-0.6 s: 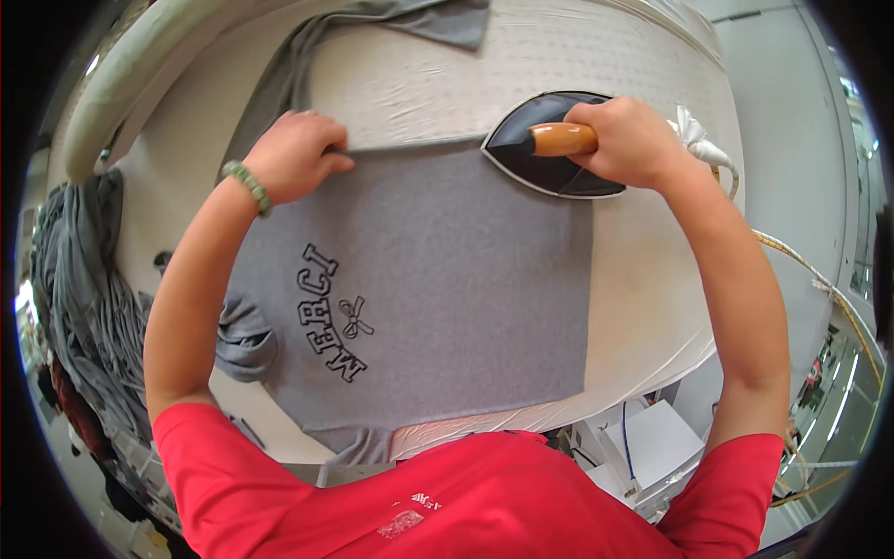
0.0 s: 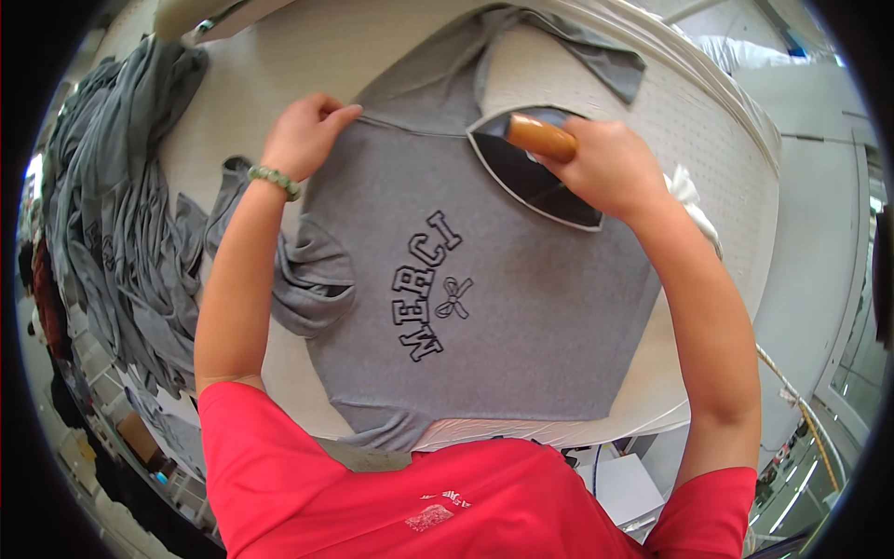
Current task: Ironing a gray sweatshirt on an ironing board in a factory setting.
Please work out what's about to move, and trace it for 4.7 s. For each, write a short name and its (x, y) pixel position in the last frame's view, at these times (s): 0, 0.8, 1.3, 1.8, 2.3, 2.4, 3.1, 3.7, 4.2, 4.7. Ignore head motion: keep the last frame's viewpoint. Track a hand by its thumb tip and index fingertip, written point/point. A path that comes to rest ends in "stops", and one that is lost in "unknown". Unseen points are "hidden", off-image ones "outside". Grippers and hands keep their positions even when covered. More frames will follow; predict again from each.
black steam iron with wooden handle: (539, 166) (432, 197) (377, 181) (557, 190) (691, 240) (684, 232) (641, 371) (687, 333) (701, 396) (701, 396)
gray MERCI hooded sweatshirt: (475, 273) (479, 271) (487, 266) (487, 266) (487, 266) (487, 266) (487, 266) (463, 247) (480, 294) (482, 371)
left hand: (351, 113)/(335, 116) (350, 114)/(337, 118) (320, 108)/(318, 108) (314, 112)/(309, 111) (515, 183)/(524, 137) (601, 232)/(621, 189) (635, 322)/(653, 279) (317, 346)/(304, 347) (355, 459)/(367, 460) (425, 513)/(433, 513)
right hand: (541, 157)/(567, 150) (434, 176)/(478, 179) (372, 155)/(421, 162) (557, 172)/(586, 180) (699, 207)/(698, 241) (695, 207)/(693, 239) (659, 375)/(666, 372) (703, 321)/(701, 326) (683, 314)/(700, 293) (432, 327)/(422, 310)

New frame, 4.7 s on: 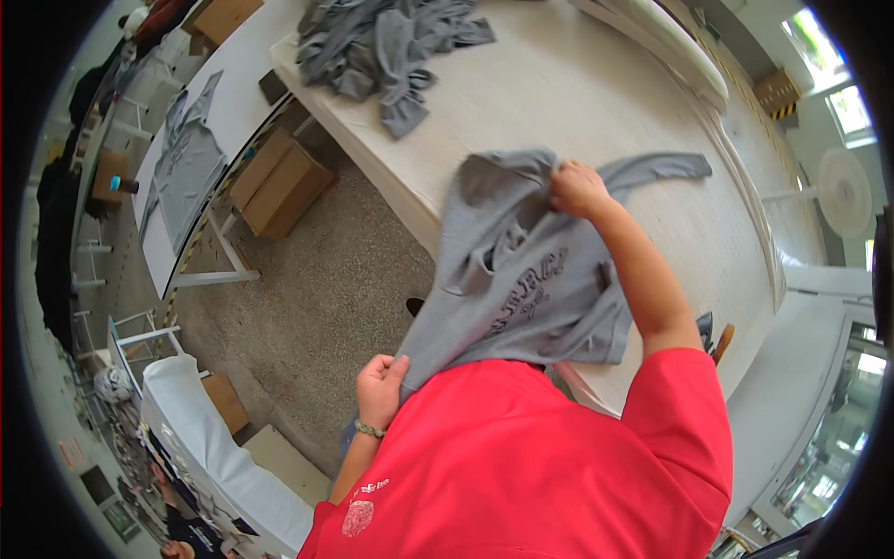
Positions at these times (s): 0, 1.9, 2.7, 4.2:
gray MERCI hooded sweatshirt: (531, 286) (99, 163) (157, 162) (71, 136)
left hand: (400, 358)/(402, 369) (96, 206)/(91, 205) (167, 242)/(170, 249) unknown
right hand: (558, 199)/(559, 187) (157, 58)/(158, 43) (223, 142)/(232, 140) (397, 367)/(391, 369)

